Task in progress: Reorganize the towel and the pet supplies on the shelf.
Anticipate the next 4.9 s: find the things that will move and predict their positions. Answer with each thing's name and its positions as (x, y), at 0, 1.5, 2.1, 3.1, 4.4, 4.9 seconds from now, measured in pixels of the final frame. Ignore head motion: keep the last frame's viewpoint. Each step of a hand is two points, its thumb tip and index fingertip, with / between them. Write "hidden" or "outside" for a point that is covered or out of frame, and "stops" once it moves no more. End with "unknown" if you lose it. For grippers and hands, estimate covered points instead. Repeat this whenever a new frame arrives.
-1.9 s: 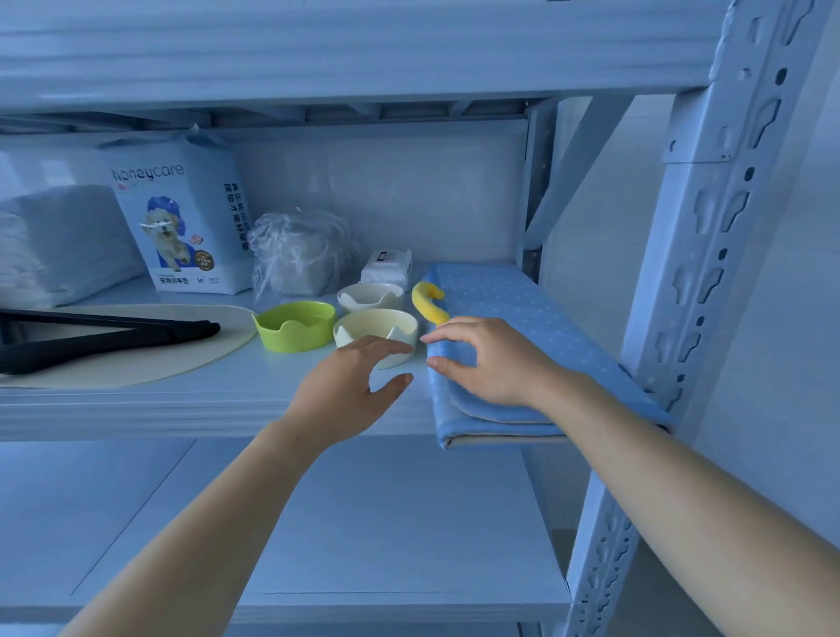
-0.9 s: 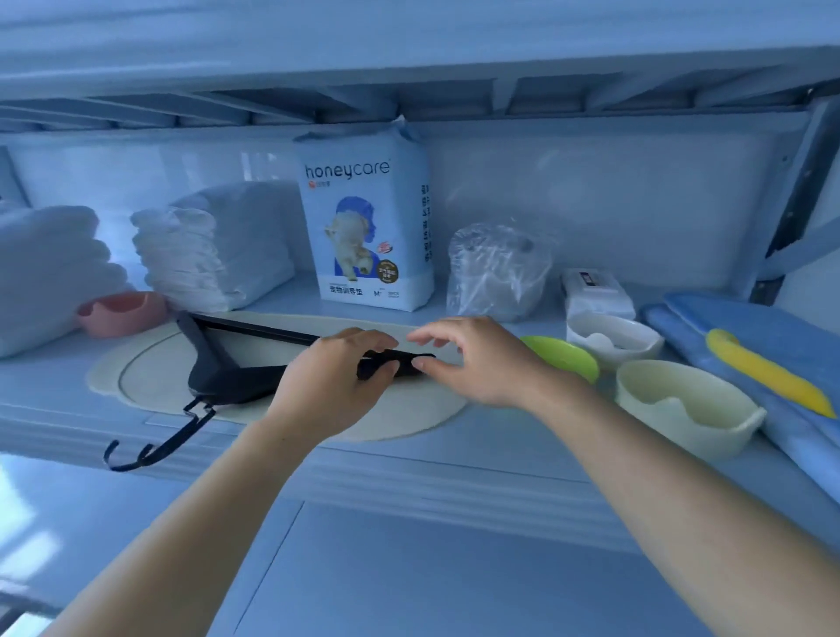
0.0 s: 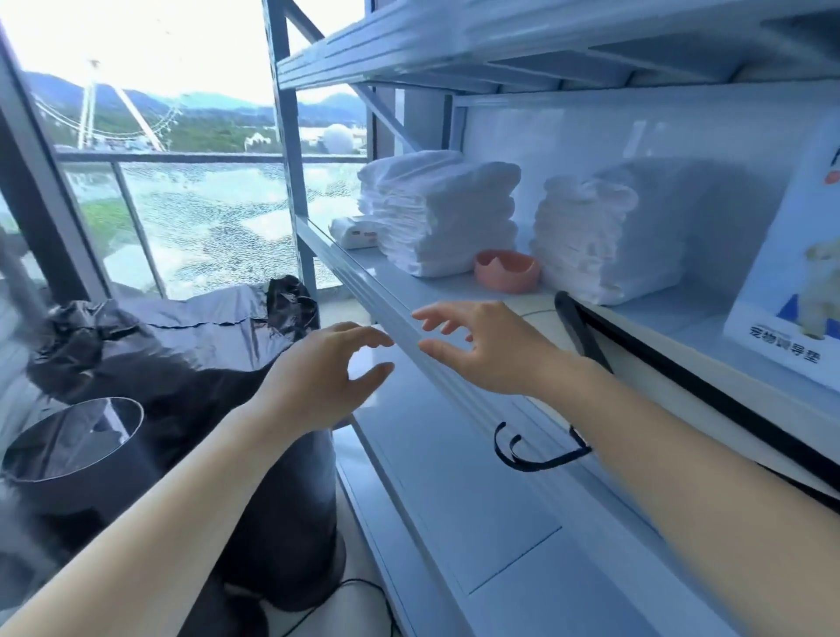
white wipes pack with red label: (354, 232) (345, 213) (344, 216) (329, 224) (454, 293) outside
left hand: (391, 361)/(397, 339) (335, 246)/(334, 214) (331, 246)/(335, 220) (325, 254)/(336, 221) (443, 324)/(471, 292) outside
right hand: (417, 341)/(410, 314) (338, 234)/(351, 216) (337, 240)/(347, 215) (337, 252)/(338, 222) (483, 363)/(514, 305) outside

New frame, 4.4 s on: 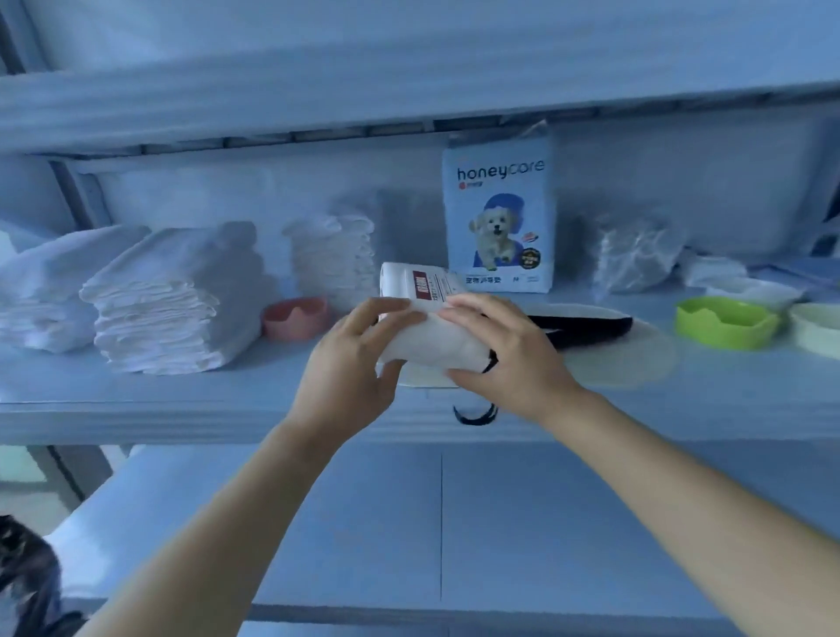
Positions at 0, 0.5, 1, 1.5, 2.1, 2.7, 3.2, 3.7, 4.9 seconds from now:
white wipes pack with red label: (428, 319) (757, 264) (819, 231) (809, 216) (781, 219) (760, 230) (757, 228) (758, 229) (757, 218)
left hand: (395, 359)/(418, 317) (672, 299)/(709, 262) (759, 263)/(784, 229) (776, 238)/(788, 203) (735, 234)/(749, 210) (729, 251)/(728, 235) (735, 247)/(727, 232) (718, 237)/(720, 229) (645, 237)/(636, 233)
right hand: (447, 365)/(443, 311) (720, 316)/(719, 260) (798, 265)/(798, 231) (800, 236)/(796, 211) (764, 240)/(762, 219) (749, 253)/(735, 233) (743, 248)/(731, 233) (749, 249)/(734, 231) (652, 242)/(650, 230)

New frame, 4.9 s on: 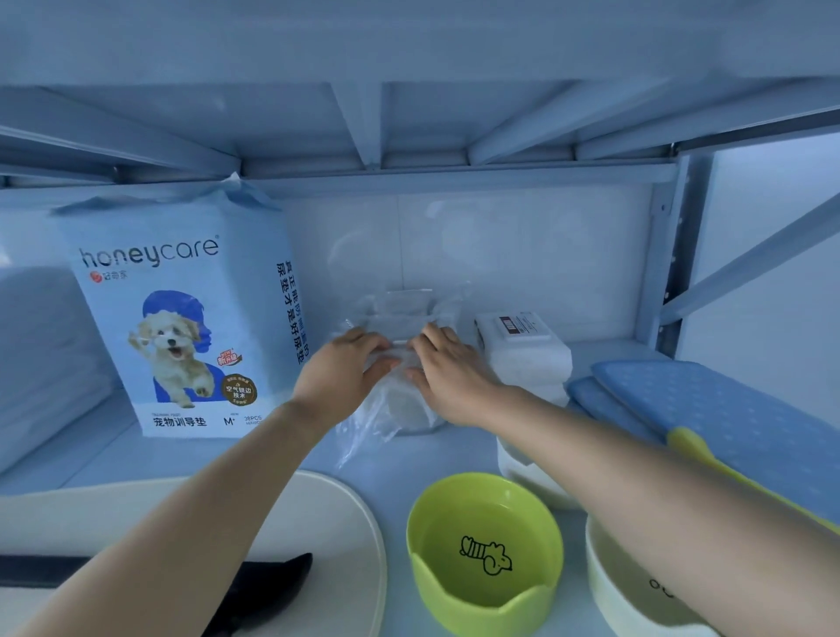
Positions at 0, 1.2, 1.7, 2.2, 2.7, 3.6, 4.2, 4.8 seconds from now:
white wipes pack with red label: (522, 347) (522, 347) (527, 356) (527, 346) (522, 339) (514, 338) (509, 335) (520, 338)
white wipes pack with red label: (541, 391) (541, 391) (541, 391) (523, 396) (525, 387) (521, 388) (515, 384) (515, 384)
clear plastic bag of supplies: (398, 368) (428, 356) (420, 351) (419, 352) (425, 354) (430, 356) (428, 354) (436, 354)
left hand: (395, 358)/(389, 348) (432, 369)/(423, 334) (502, 349)/(508, 301) (509, 371)/(519, 335) (502, 361)/(502, 328) (462, 353)/(458, 323) (462, 353)/(460, 324) (458, 349)/(440, 316)
right hand: (405, 367)/(410, 342) (454, 363)/(449, 324) (536, 384)/(516, 336) (556, 388)/(519, 336) (545, 382)/(515, 331) (534, 381)/(509, 331) (524, 367)/(501, 327) (468, 356)/(453, 316)

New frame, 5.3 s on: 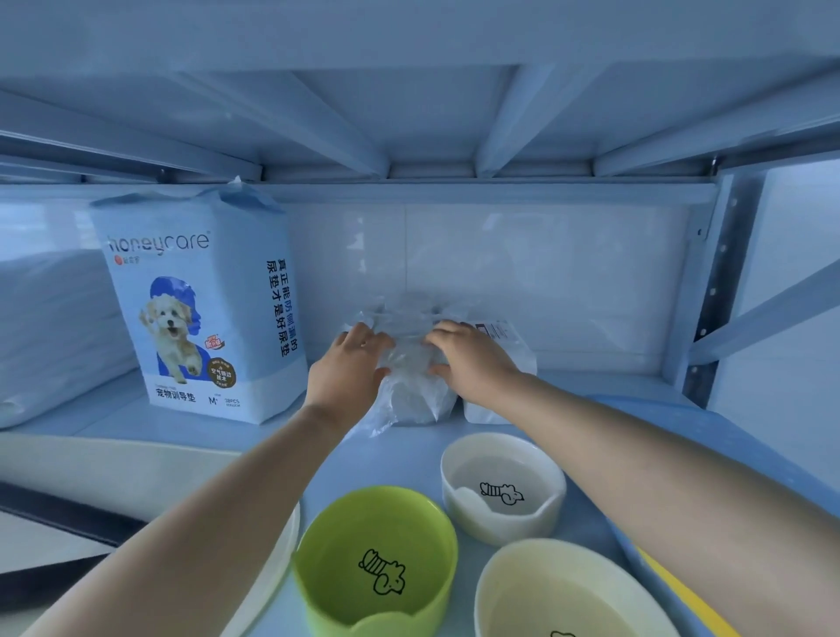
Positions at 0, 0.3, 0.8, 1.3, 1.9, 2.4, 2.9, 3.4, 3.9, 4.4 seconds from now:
blue honeycare pet pad package: (203, 305) (203, 305) (203, 305) (194, 307) (212, 304) (263, 301) (283, 296) (271, 297) stops
left hand: (386, 366)/(390, 341) (331, 354)/(332, 310) (133, 381)/(150, 356) (120, 386)/(124, 327) (156, 386)/(144, 315) (195, 374)/(205, 313) (212, 376)/(261, 332) (221, 371)/(245, 330) (219, 397)/(231, 391) (268, 468)/(283, 461)
right hand: (435, 364)/(425, 341) (375, 354)/(371, 318) (218, 388)/(205, 357) (232, 400)/(203, 366) (262, 406)/(238, 368) (283, 379)/(269, 341) (322, 375)/(280, 338) (285, 385)/(271, 343) (267, 405)/(277, 380) (357, 444)/(362, 425)

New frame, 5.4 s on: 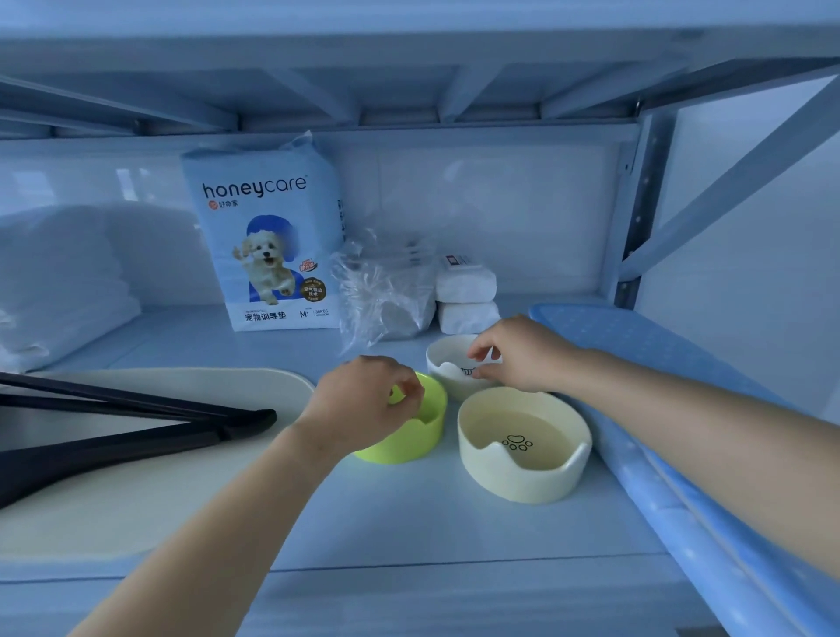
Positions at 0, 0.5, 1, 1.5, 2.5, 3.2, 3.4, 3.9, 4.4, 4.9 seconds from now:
green pet bowl: (398, 418) (398, 416) (391, 388) (382, 367) (381, 358) stops
cream pet bowl with paw print: (522, 444) (522, 444) (522, 444) (522, 444) (522, 444) (522, 444) (522, 444) (522, 444) (495, 435) (463, 419)
left hand: (417, 388)/(419, 393) (413, 384)/(405, 403) (391, 362)/(379, 384) (410, 363)/(409, 368) (399, 367)/(414, 340) (400, 367)/(413, 340) (400, 370)/(412, 345) (440, 383)/(473, 371) (436, 423)/(452, 408) (413, 375)/(440, 379)
right hand: (469, 369)/(468, 353) (465, 374)/(460, 366) (464, 371)/(455, 368) (457, 377)/(453, 370) (462, 369)/(454, 360) (468, 365)/(458, 357) (468, 361)/(456, 352) (468, 354)/(459, 339) (469, 354)/(460, 344) (458, 371)/(455, 366)

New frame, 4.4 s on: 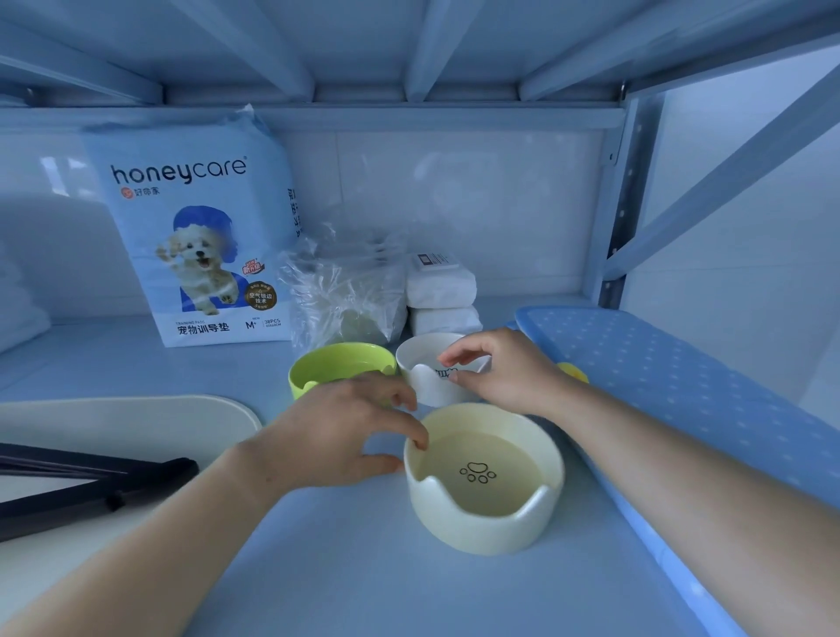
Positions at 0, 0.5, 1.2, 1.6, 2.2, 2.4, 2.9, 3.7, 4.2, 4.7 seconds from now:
cream pet bowl with paw print: (483, 475) (442, 460) (442, 462) (436, 467) (423, 379) (379, 320) (338, 337) (333, 351) stops
left hand: (409, 467)/(428, 446) (377, 409)/(413, 413) (427, 452)/(431, 453) (417, 521)/(428, 481) (389, 411)/(392, 369) (350, 351)/(346, 315) (313, 363)/(313, 341) (323, 392)/(318, 355) (313, 387)/(315, 356) (311, 386)/(319, 353)
right hand: (448, 372)/(437, 360) (436, 402)/(432, 395) (466, 473)/(440, 448) (475, 512)/(469, 485) (472, 414)/(478, 403) (426, 350)/(429, 323) (374, 357)/(373, 335) (371, 368)/(369, 346) (377, 391)/(368, 351) (375, 382)/(371, 349)

